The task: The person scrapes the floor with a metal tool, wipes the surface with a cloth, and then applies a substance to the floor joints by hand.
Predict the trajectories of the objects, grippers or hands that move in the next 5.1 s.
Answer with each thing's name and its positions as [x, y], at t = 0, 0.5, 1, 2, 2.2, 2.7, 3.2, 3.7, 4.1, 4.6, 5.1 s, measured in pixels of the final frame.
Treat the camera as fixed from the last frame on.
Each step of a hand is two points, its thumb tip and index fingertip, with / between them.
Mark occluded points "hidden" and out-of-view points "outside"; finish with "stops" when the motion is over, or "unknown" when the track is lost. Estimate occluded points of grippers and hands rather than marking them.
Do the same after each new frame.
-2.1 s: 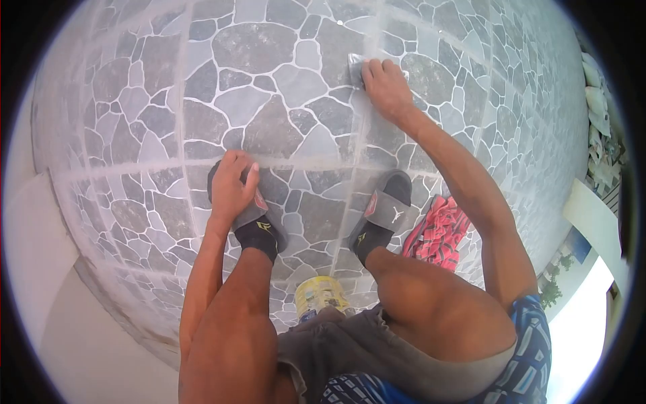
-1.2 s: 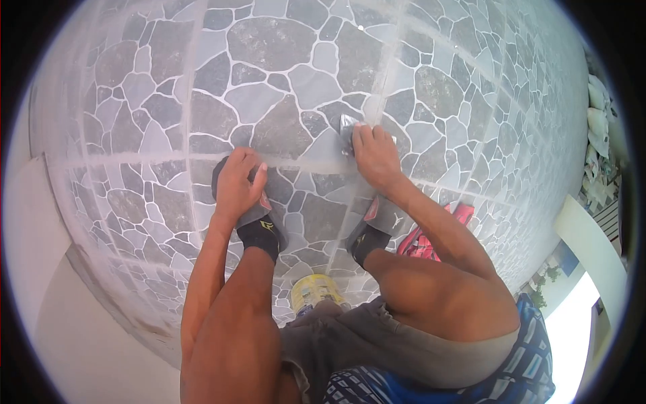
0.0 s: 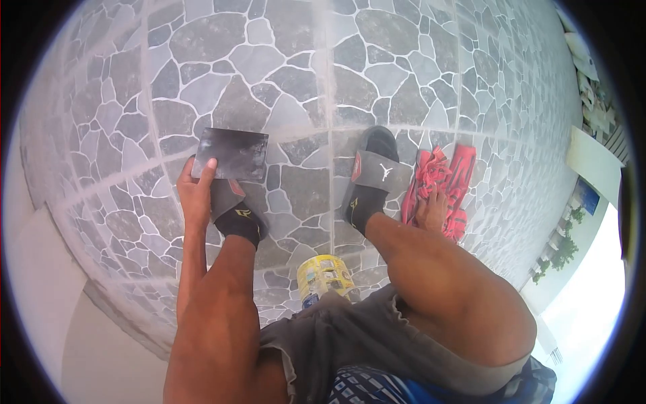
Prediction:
rectangular metal scraper: [231, 155] [213, 156] [214, 155] [206, 154] [206, 156] [205, 153] [206, 151] [207, 151] [206, 151] [206, 153] [211, 153]
red striped cloth: [439, 192] [416, 99] [374, 78] [361, 62] [348, 65] [362, 88] [366, 51] [373, 26] [354, 69] [396, 54] [421, 74]
left hand: [213, 159]/[210, 157] [195, 163]/[196, 160] [194, 163]/[196, 159] [188, 161]/[192, 158] stops
right hand: [421, 199]/[433, 185] [382, 43]/[387, 28] [327, 82]/[320, 58] [323, 94]/[317, 67] [328, 81]/[322, 52] [335, 124]/[326, 98] [324, 71]/[326, 59] outside [333, 102]/[328, 91] [352, 6]/[371, 0] [391, 131]/[401, 122]

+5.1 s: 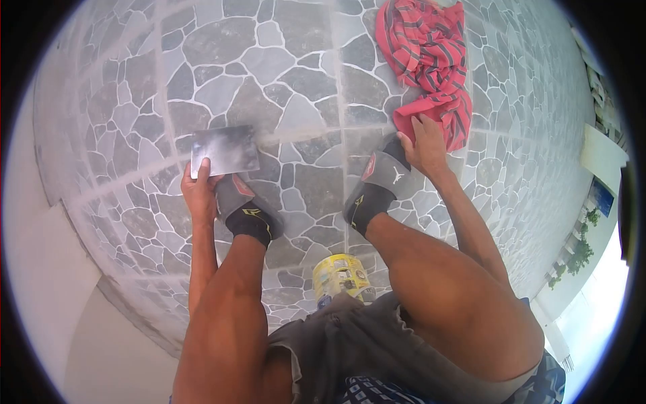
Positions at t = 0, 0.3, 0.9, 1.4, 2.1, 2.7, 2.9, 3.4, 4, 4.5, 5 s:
rectangular metal scraper: [225, 151] [226, 151] [227, 151] [229, 150] [231, 149] [248, 134] [282, 129] [316, 149] [331, 88] [348, 100] [338, 91]
red striped cloth: [429, 71] [427, 67] [413, 65] [405, 44] [407, 52] [437, 64] [435, 68] stops
left hand: [205, 159]/[206, 155] [206, 158]/[208, 153] [208, 157]/[209, 153] [209, 156]/[210, 151] [211, 154]/[210, 150] [224, 138]/[227, 135] [253, 126]/[260, 128] [290, 139]/[303, 147] [245, 174]/[245, 169] stops
right hand: [403, 129]/[412, 120] [401, 117]/[409, 113] [357, 119]/[351, 100] [325, 64]/[335, 42] [326, 59]/[331, 34] [394, 119]/[404, 99] [364, 141]/[372, 106] [317, 160]/[324, 129] [347, 102]/[334, 84] [359, 117]/[345, 89] [337, 106]/[336, 82]

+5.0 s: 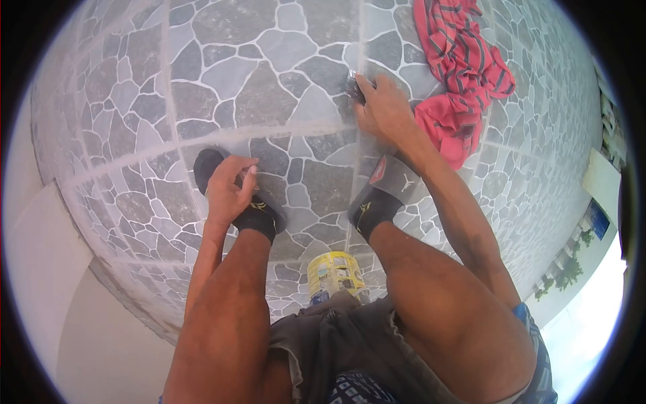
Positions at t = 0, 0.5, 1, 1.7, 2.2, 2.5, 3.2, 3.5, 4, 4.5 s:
rectangular metal scraper: [360, 89] [359, 85] [361, 83] [359, 88] [360, 86] [361, 86] [369, 76] [369, 81] stops
right hand: [358, 104]/[359, 78] [351, 98]/[359, 76] [353, 97]/[360, 74] [355, 100]/[359, 74] [360, 100]/[361, 75] [361, 100]/[362, 74] [368, 92]/[371, 68] [373, 94]/[371, 75] stops

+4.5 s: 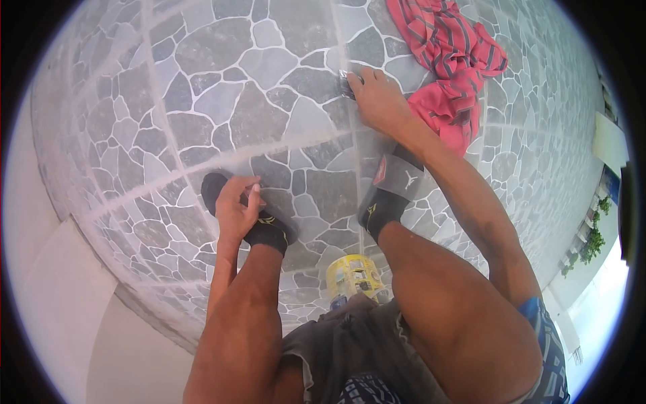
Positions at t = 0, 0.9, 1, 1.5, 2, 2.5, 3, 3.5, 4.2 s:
rectangular metal scraper: [355, 86] [347, 46] [347, 61] [359, 125] [355, 120] [350, 98] [454, 105] [383, 106] [394, 105]
red striped cloth: [451, 65] [451, 65] [451, 65] [451, 65] [451, 65] [451, 65] [451, 65] [434, 61] [427, 84]
right hand: [362, 94]/[353, 74] [353, 65]/[347, 49] [355, 77]/[348, 60] [361, 125]/[346, 103] [357, 126]/[344, 103] [351, 106]/[339, 88] [448, 99]/[452, 101] [382, 117]/[395, 103] [378, 97]/[383, 86]

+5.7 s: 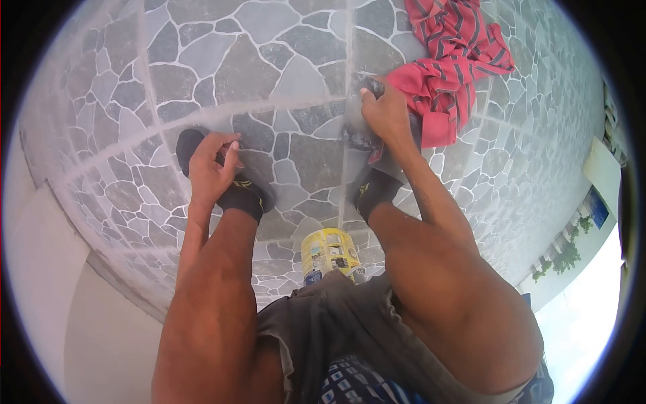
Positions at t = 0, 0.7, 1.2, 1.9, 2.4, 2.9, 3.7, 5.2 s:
rectangular metal scraper: [365, 113] [362, 104] [367, 105] [364, 103] [366, 112] [364, 112] [336, 153] [96, 190]
red striped cloth: [452, 63] [452, 63] [452, 63] [452, 63] [452, 63] [452, 63] [452, 63] [462, 54]
left hand: [236, 146]/[237, 140] [235, 146]/[237, 140] [235, 145]/[237, 139] [235, 147]/[237, 141] [235, 146]/[236, 139] [233, 145]/[235, 137] [267, 141]/[267, 122] [81, 244]/[86, 231]
right hand: [365, 94]/[372, 81] [364, 86]/[373, 74] [366, 83]/[374, 71] [365, 84]/[374, 72] [365, 94]/[374, 82] [364, 93]/[373, 81] [330, 137]/[334, 126] [435, 117]/[439, 101]

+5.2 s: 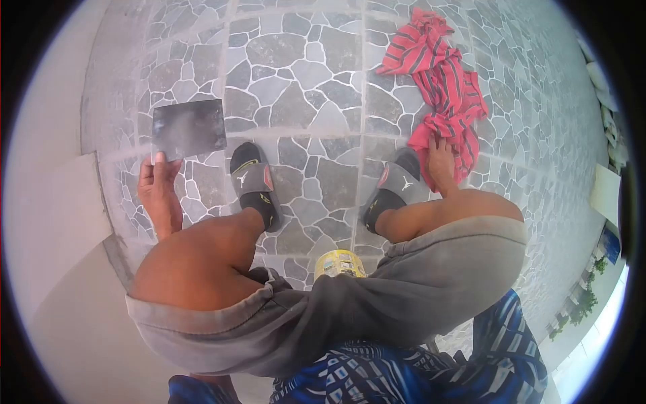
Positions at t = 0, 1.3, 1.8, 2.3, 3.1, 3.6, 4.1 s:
rectangular metal scraper: [189, 129] [154, 228] [164, 225] [186, 220] [237, 219] [212, 221] [241, 220]
red striped cloth: [442, 96] [451, 145] [451, 141] [445, 128] [196, 267] [195, 260] [222, 271]
left hand: [158, 156]/[163, 154] [124, 223]/[126, 210] [133, 220]/[134, 205] [154, 220]/[154, 195] [191, 214]/[190, 180] [140, 198]/[154, 183] [154, 202]/[168, 197]
right hand: [429, 152]/[432, 139] [475, 125]/[455, 111] [472, 127]/[448, 112] [464, 86]/[446, 69] [112, 117]/[84, 93] [218, 271]/[263, 139] [272, 238]/[309, 162]

